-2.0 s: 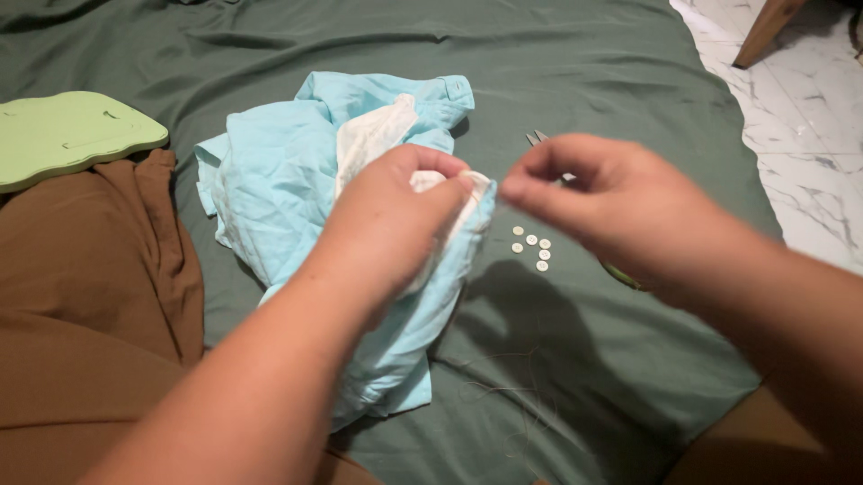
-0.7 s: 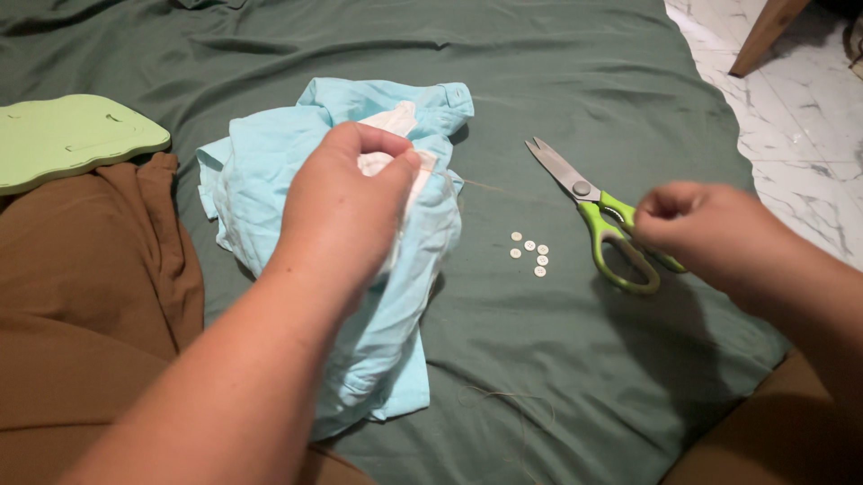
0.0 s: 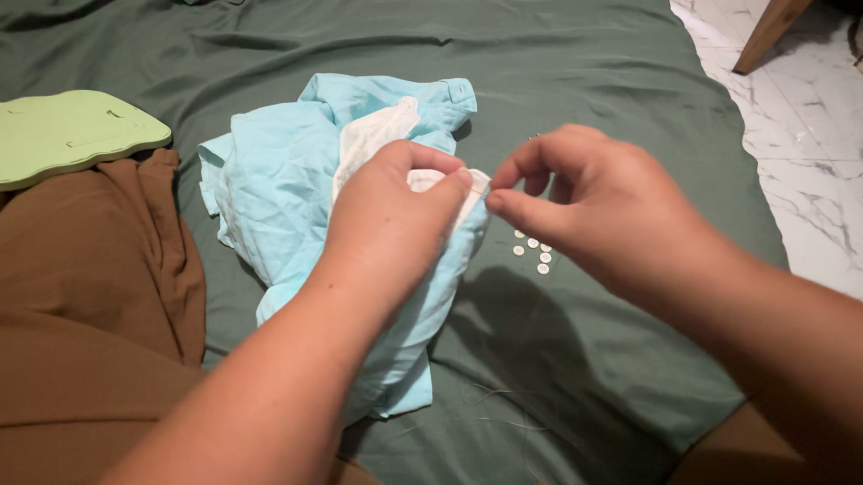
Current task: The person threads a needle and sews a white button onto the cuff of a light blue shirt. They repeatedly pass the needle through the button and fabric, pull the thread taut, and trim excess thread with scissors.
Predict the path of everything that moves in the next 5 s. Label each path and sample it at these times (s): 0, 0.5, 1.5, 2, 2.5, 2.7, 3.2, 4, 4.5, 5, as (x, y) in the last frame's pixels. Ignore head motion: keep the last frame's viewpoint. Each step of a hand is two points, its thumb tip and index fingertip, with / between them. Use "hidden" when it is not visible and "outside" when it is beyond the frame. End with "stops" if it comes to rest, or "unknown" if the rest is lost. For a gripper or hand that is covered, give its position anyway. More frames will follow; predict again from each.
light blue shirt: (324, 229) (323, 232) (337, 242) (321, 229) (322, 232) (323, 230) (316, 230) (317, 222) stops
needle with tan thread: (483, 193) (479, 193) (577, 250) (517, 168) (507, 178) (538, 182) (533, 224) (473, 252) (493, 245) (496, 259)
left hand: (463, 178)/(451, 174) (473, 173)/(460, 171) (412, 157)/(399, 157) (483, 188)/(466, 173) (491, 193)/(475, 164) (484, 189)/(474, 161) (461, 195)/(448, 171) (478, 198)/(465, 174) (466, 204)/(453, 178) (454, 224)/(445, 198)
right hand: (496, 209)/(506, 196) (488, 198)/(501, 195) (582, 267)/(587, 271) (534, 167)/(517, 178) (525, 181)/(513, 177) (552, 184)/(538, 187) (538, 222)/(527, 227) (482, 256)/(495, 256) (504, 244)/(495, 254) (501, 261)/(499, 273)

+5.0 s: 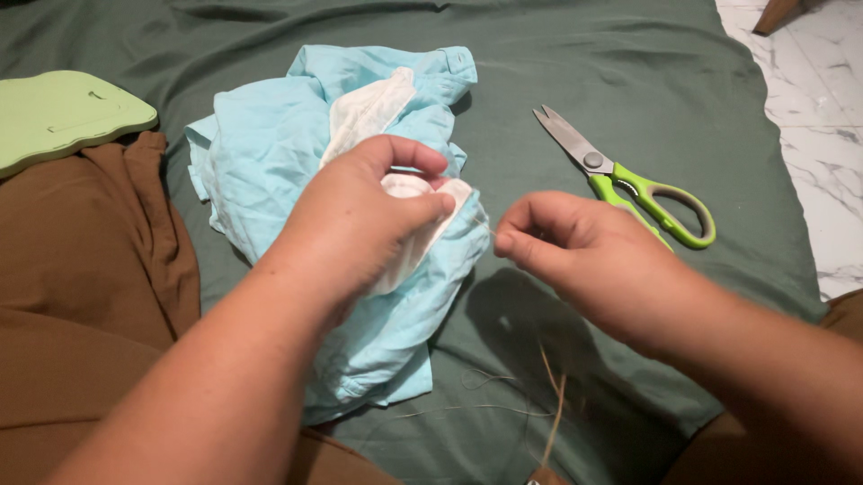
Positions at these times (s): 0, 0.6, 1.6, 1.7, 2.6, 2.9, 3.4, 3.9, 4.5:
light blue shirt: (299, 202) (326, 213) (330, 207) (327, 208) (335, 205) (335, 205) (335, 205) (323, 215) (320, 213)
needle with tan thread: (495, 240) (586, 234) (571, 228) (572, 226) (570, 228) (586, 203) (569, 154) (562, 119) (545, 161)
small white button: (517, 228) (517, 228) (517, 228) (517, 228) (515, 221) hidden hidden hidden (518, 125)
left hand: (449, 204)/(441, 177) (456, 240)/(453, 232) (453, 253)/(457, 214) (450, 261)/(454, 226) (514, 240)/(510, 215) (514, 220)/(505, 217) (556, 199)/(550, 203) (535, 147)/(538, 148) (514, 137)/(509, 123)
right hand: (499, 242)/(498, 255) (590, 222)/(573, 186) (575, 246)/(546, 206) (564, 243)/(541, 202) (561, 237)/(558, 168) (577, 201)/(580, 115) (572, 160)/(578, 82) (564, 119)/(548, 128) (563, 177)/(539, 186)

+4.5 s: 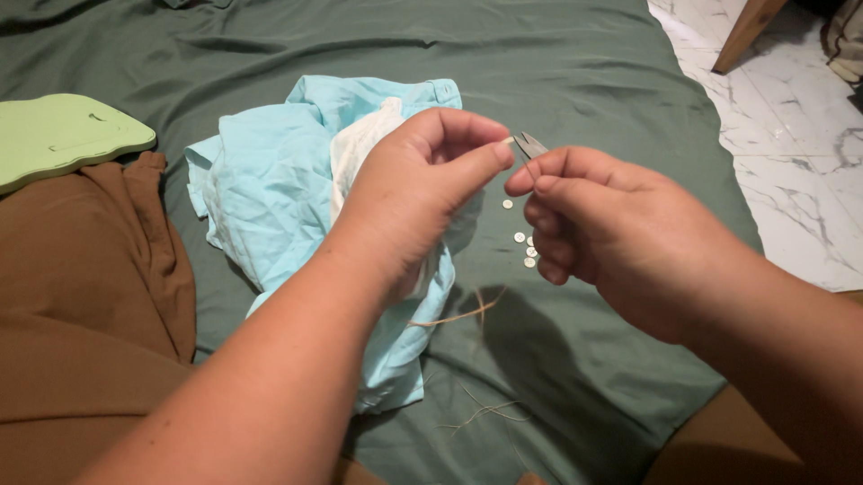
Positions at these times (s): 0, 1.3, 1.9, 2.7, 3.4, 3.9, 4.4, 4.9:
needle with tan thread: (531, 174) (539, 167) (547, 186) (527, 176) (528, 182) (515, 165) (658, 27) (532, 188)
small white button: (508, 140) (536, 206) (501, 158) (519, 159) (527, 171) hidden hidden hidden
left hand: (503, 151)/(499, 140) (533, 217)/(526, 202) (491, 160)/(500, 147) (515, 167)/(522, 150) (524, 179)/(527, 163) (511, 185)/(508, 170) (479, 207)/(474, 191) (481, 196)/(478, 180)
right hand: (548, 188)/(526, 197) (546, 160)/(526, 171) (538, 191)/(526, 198) (533, 184)/(519, 188) (531, 175)/(525, 164) (534, 160)/(529, 163) (675, 22)/(665, 37) (537, 197)/(545, 192)

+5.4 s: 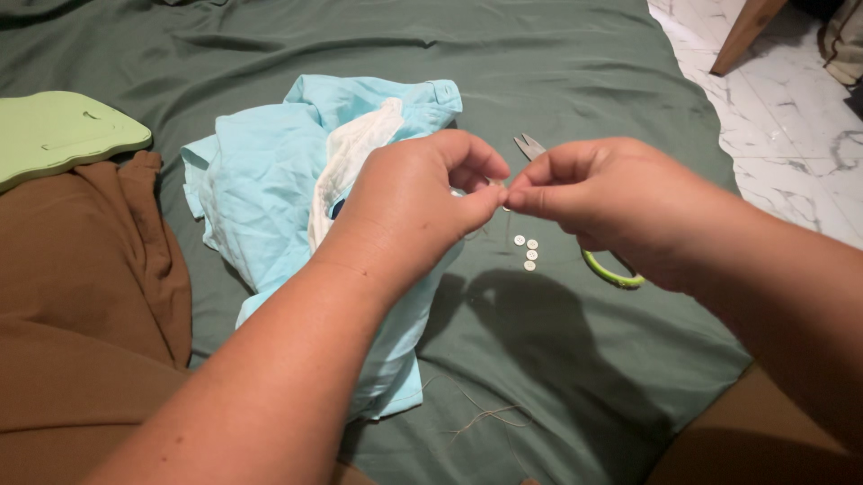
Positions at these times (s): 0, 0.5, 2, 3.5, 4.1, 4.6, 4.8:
needle with tan thread: (507, 205) (660, 76) (586, 143) (541, 168) (579, 129) stops
small white button: hidden hidden hidden hidden (492, 197) (485, 180) (481, 170)
left hand: (498, 195)/(497, 176) (484, 203)/(481, 185) (484, 206)/(484, 186) (484, 204)/(487, 185) (474, 216)/(472, 172) (454, 198)/(477, 168) (457, 183)/(477, 162)
right hand: (518, 194)/(524, 207) (686, 61)/(701, 78) (599, 146)/(607, 153) (552, 171)/(559, 175) (581, 133)/(585, 139) stops

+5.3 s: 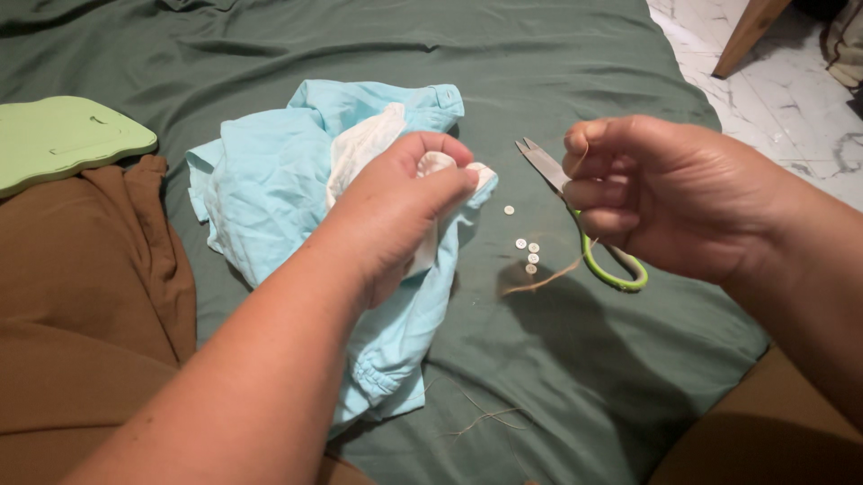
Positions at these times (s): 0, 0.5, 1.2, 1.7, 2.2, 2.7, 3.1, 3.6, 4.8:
light blue shirt: (321, 222) (312, 223) (343, 251) (364, 255) (364, 253) (360, 251) (358, 253) stops
needle with tan thread: (583, 136) (581, 146) (620, 187) (595, 211) (621, 149) (546, 173) (527, 184) (519, 191) (532, 193)
left hand: (479, 174)/(472, 160) (469, 158)/(472, 142) (538, 154)/(541, 125) (496, 159)/(499, 135) (494, 166)/(494, 150) (501, 180)/(483, 159) (509, 181)/(470, 158) (514, 191)/(468, 161) (503, 187)/(453, 154)
right hand: (583, 135)/(588, 154) (592, 144)/(592, 166) (630, 184)/(623, 210) (598, 205)/(594, 232) (629, 145)/(575, 139) (556, 185)/(539, 161) (553, 198)/(567, 211) (545, 202)/(558, 218) (502, 216)/(520, 195)

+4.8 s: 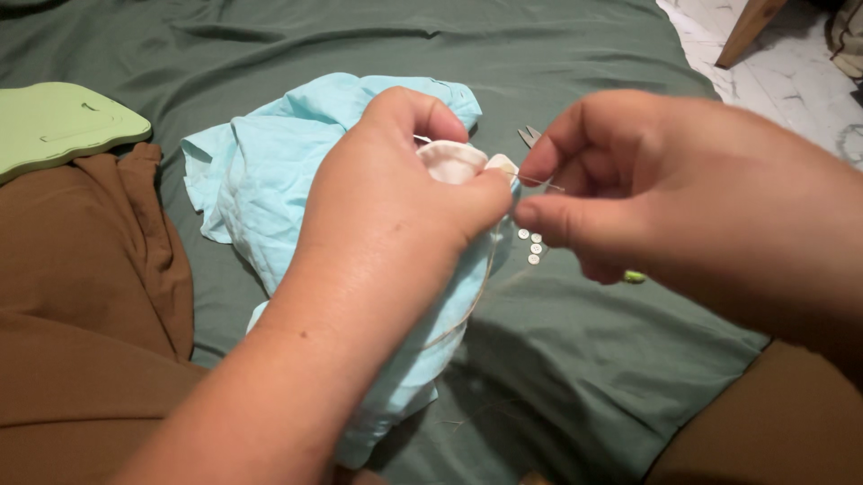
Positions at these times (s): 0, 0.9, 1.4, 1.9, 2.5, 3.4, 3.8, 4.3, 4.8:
needle with tan thread: (538, 182) (535, 183) (557, 161) (574, 181) (662, 81) (619, 140) (566, 154) (576, 136) (549, 165)
small white button: (508, 171) (528, 179) (547, 181) (543, 164) (537, 169) (515, 159) stops
left hand: (508, 175)/(455, 139) (529, 179)/(476, 147) (546, 184)/(496, 144) (531, 165)/(492, 134) (528, 170)/(498, 144) (499, 165)/(479, 135) (501, 166)/(480, 129) (498, 165)/(479, 130) (505, 159)/(480, 135)
right hand: (506, 205)/(524, 184) (601, 93)/(566, 102) (564, 163)/(534, 166) (577, 184)/(532, 195) (672, 84)/(639, 87) (625, 141)/(638, 147) (573, 141)/(564, 128) (595, 140)/(594, 117) (567, 158)/(529, 189)

